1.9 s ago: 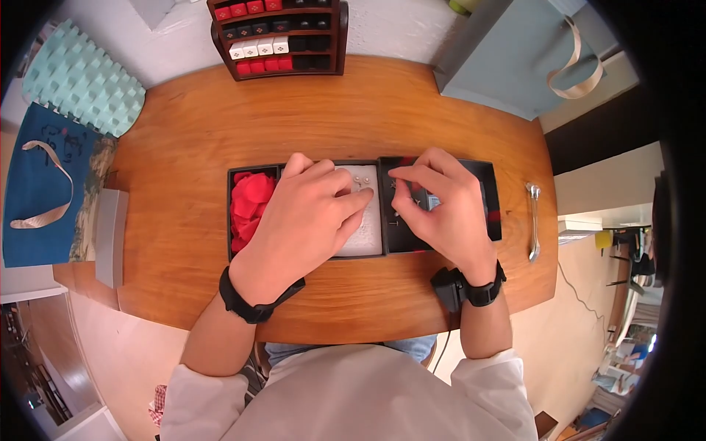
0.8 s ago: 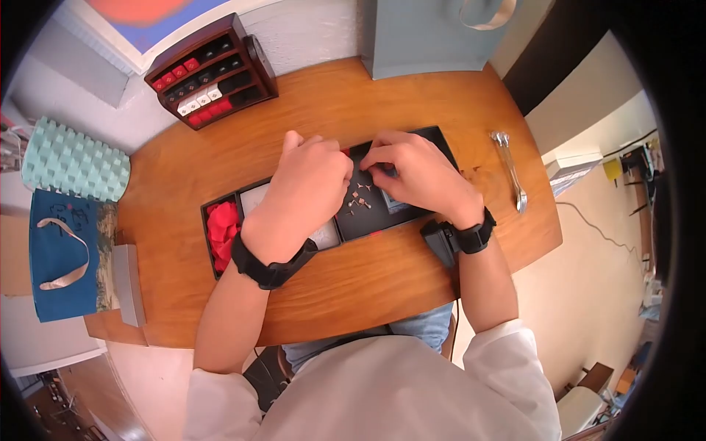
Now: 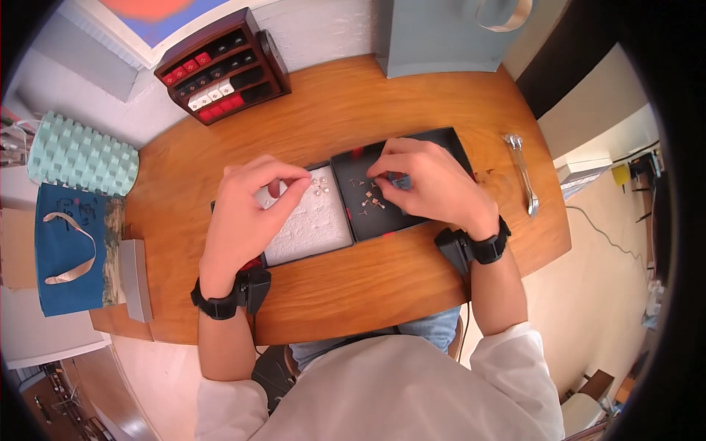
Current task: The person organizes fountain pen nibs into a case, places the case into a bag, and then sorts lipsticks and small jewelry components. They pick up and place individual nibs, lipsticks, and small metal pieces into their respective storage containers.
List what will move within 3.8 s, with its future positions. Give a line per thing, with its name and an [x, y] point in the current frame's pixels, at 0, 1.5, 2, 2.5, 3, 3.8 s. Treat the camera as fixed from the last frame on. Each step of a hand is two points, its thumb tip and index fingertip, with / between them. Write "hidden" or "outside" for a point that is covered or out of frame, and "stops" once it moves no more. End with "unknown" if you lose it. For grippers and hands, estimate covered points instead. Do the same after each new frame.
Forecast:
small stud earring: hidden [326, 204] [330, 207] [332, 211] [316, 202] [313, 197]
left hand: [306, 187]/[305, 182] [312, 206]/[317, 201] [318, 210]/[324, 197] [322, 216]/[330, 213] [292, 204]/[289, 198] [298, 215]/[300, 206]
right hand: [389, 182]/[380, 175] [340, 211]/[331, 201] [342, 215]/[330, 203] [341, 220]/[330, 206] [327, 203]/[323, 195] [324, 206]/[325, 198]

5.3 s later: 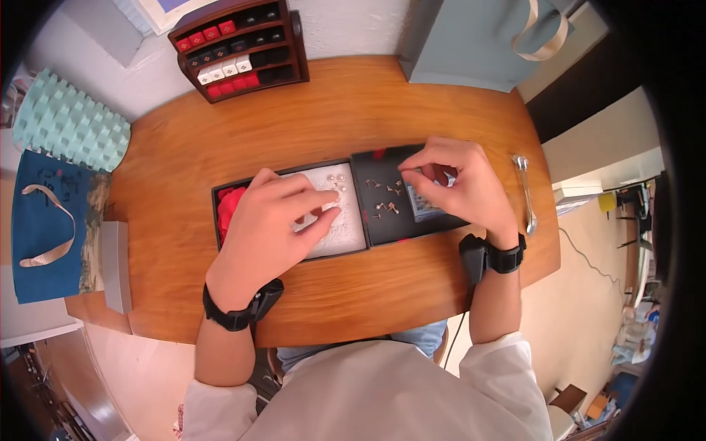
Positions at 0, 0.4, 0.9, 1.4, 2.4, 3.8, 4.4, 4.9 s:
small stud earring: hidden hidden hidden [352, 196] [344, 188] [338, 195] stops
left hand: [329, 214]/[332, 207] [377, 211]/[378, 207] [370, 209]/[379, 179] [347, 208]/[348, 187] [333, 192]/[346, 180] [323, 211]/[329, 201] stops
right hand: [414, 182]/[410, 171] [410, 213]/[399, 205] [395, 195]/[386, 186] [368, 202]/[359, 194] [361, 202]/[351, 187] [356, 203]/[351, 196] [355, 207]/[357, 205] [356, 212]/[350, 203]

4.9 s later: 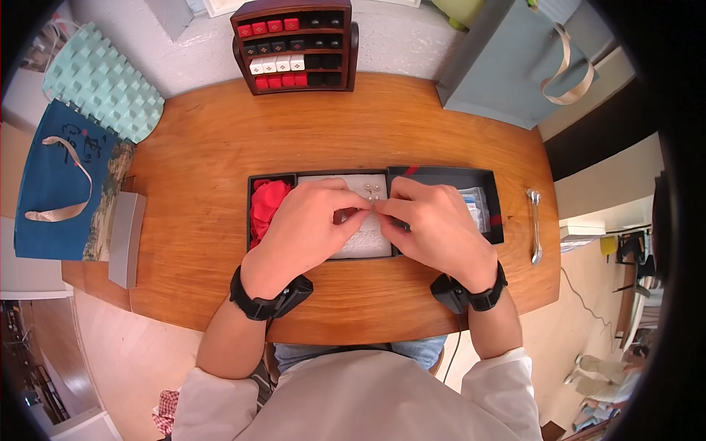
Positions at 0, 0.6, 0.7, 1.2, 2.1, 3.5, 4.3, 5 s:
small stud earring: hidden hidden hidden hidden [422, 211] [389, 202] [377, 211] [382, 213]
left hand: [358, 215]/[365, 206] [358, 217]/[365, 206] [358, 217]/[366, 206] [379, 222]/[381, 215] [380, 210]/[380, 205] [363, 193]/[364, 200] [368, 209]/[361, 210] [375, 216]/[362, 211]
right hand: [389, 220]/[385, 211] [393, 223]/[390, 216] [392, 226]/[387, 215] [443, 213]/[441, 203] [433, 221]/[432, 211] [403, 211]/[401, 201] [392, 222]/[390, 216] [393, 226]/[389, 217]

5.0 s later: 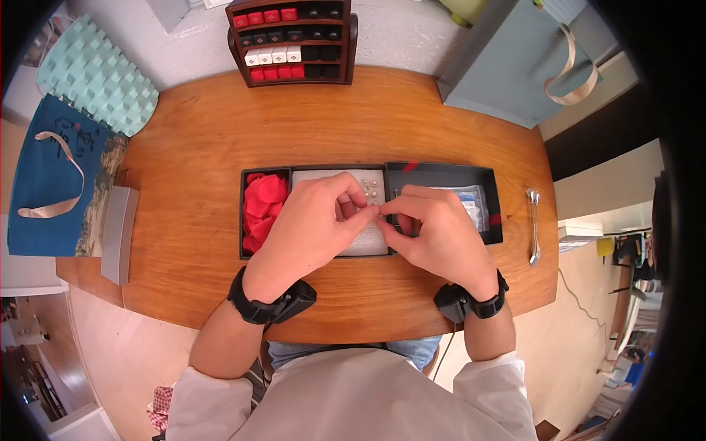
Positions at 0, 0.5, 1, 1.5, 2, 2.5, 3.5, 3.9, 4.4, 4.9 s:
small stud earring: hidden hidden hidden [409, 216] [400, 203] [398, 213] [393, 198] [394, 200] [371, 208] [375, 212]
left hand: [371, 213]/[359, 207] [375, 213]/[359, 209] [375, 212]/[361, 210] [373, 209]/[357, 211] [386, 199]/[388, 202] [390, 212]/[399, 229] [381, 196]/[390, 199] [390, 208]/[395, 195] [364, 217]/[369, 211] [368, 218]/[371, 215]
right hand: [390, 224]/[386, 214] [393, 229]/[386, 215] [412, 205]/[412, 194] [427, 225]/[422, 215] [410, 214]/[412, 206] [404, 219]/[395, 203] [397, 211]/[400, 199] [405, 211]/[400, 198] [416, 191]/[411, 181] [417, 191]/[414, 182]

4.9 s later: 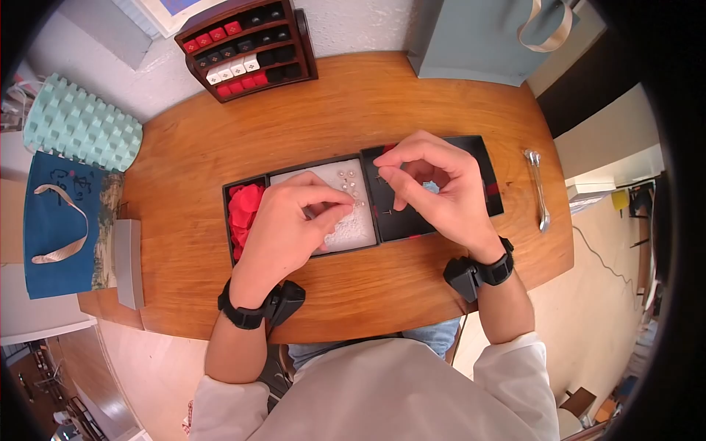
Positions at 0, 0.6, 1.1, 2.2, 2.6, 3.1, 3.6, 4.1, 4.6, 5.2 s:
small stud earring: hidden hidden hidden [400, 184] [383, 176] [351, 196] [352, 199] [358, 200] [346, 207] [344, 205]
left hand: [347, 211]/[350, 207] [347, 210]/[349, 204] [347, 210]/[346, 206] [365, 222]/[349, 226] [361, 204]/[350, 206] [342, 173]/[354, 210] [339, 173]/[354, 195] [329, 196]/[324, 207] [333, 206]/[327, 207] [333, 206]/[327, 208]
right hand: [388, 175]/[382, 166] [389, 177]/[382, 168] [389, 177]/[382, 168] [415, 172]/[417, 167] [393, 175]/[396, 168] [361, 206]/[359, 195] [359, 209]/[360, 191] [375, 209]/[368, 196] [369, 216]/[364, 209] [365, 217]/[357, 210]

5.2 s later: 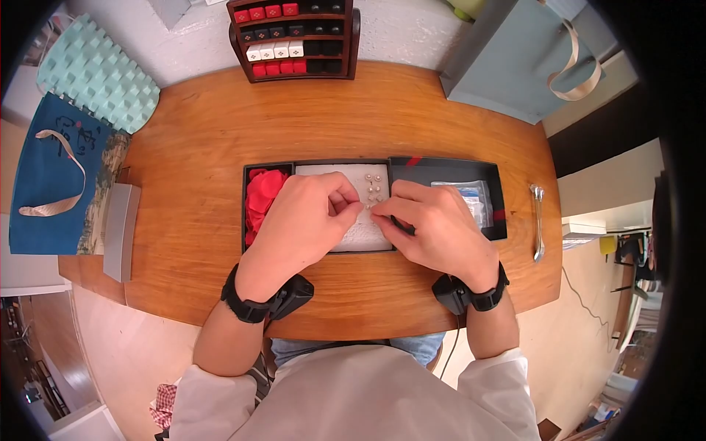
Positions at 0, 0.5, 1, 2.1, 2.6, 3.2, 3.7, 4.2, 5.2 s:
left hand: [359, 206]/[352, 207] [359, 207]/[352, 207] [358, 206]/[351, 206] [359, 207]/[352, 207] [359, 206]/[351, 207] [358, 206]/[352, 207] [359, 207]/[352, 207] [374, 212]/[365, 212] [399, 210]/[400, 210]
right hand: [388, 222]/[382, 213] [388, 221]/[383, 215] [392, 222]/[384, 214] [389, 224]/[381, 215] [382, 224]/[380, 215] [382, 223]/[382, 216] [388, 232]/[384, 224] [446, 181]/[442, 172] [417, 208]/[410, 194]

